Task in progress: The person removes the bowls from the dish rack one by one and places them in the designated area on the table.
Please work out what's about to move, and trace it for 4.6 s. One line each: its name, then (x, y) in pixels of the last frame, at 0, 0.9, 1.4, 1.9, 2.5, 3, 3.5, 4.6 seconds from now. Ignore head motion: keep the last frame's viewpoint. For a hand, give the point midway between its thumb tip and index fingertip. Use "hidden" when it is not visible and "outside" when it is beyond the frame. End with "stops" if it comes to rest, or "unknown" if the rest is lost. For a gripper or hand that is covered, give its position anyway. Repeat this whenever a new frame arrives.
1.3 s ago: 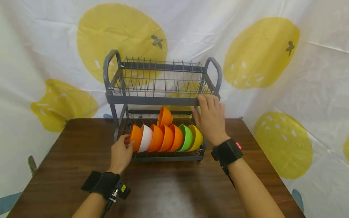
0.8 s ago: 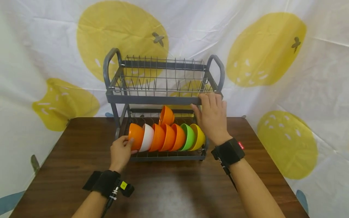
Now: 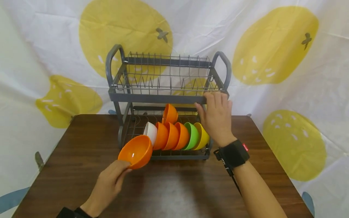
orange bowl: (136, 152) (134, 173) (134, 175) (139, 177) stops
left hand: (132, 162) (132, 186) (134, 189) (136, 190) (138, 152) (146, 136) (151, 137) (145, 135)

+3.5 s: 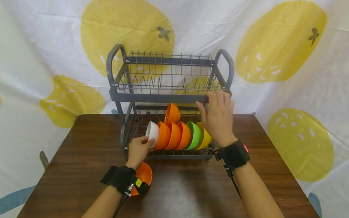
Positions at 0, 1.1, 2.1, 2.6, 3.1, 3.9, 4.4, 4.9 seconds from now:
white bowl: (153, 134) (148, 129) (135, 160) (134, 171) (135, 172) (135, 174) (144, 174) (144, 174)
left hand: (153, 137) (147, 135) (136, 172) (136, 183) (135, 185) (135, 188) (137, 184) (149, 155)

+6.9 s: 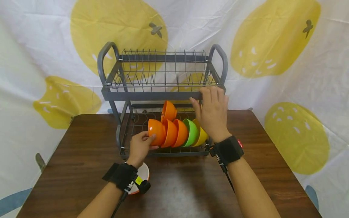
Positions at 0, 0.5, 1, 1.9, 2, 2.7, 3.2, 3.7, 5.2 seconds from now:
orange bowl: (156, 132) (151, 130) (136, 141) (131, 166) (131, 167) (131, 172) (131, 172) (144, 179) (144, 179)
left hand: (154, 133) (149, 134) (137, 151) (131, 180) (131, 181) (129, 184) (129, 187) (134, 180) (165, 134)

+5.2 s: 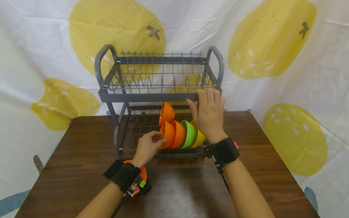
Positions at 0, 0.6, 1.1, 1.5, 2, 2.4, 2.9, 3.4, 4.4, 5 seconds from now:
orange bowl: (168, 134) (168, 134) (168, 134) (163, 134) (160, 132) (161, 140) (162, 153) (167, 161) (167, 174) (166, 177)
left hand: (163, 135) (168, 137) (166, 135) (159, 132) (156, 133) (157, 149) (161, 164) (165, 173) (164, 186) (162, 190)

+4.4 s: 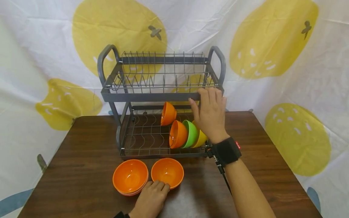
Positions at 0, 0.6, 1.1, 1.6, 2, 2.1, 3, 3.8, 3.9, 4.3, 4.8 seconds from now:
left hand: (165, 185) (163, 189) (163, 187) (168, 186) (169, 162) (169, 160) (177, 136) (177, 140) (176, 140) stops

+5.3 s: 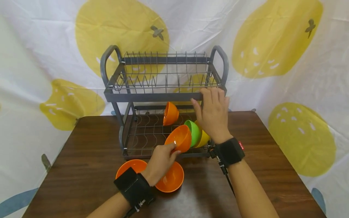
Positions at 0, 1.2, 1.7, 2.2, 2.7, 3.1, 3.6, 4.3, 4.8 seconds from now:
orange bowl: (179, 139) (173, 162) (173, 169) (169, 173) stops
left hand: (177, 149) (168, 175) (169, 181) (165, 184) (164, 183) (163, 183) (171, 158) (167, 117) (166, 111)

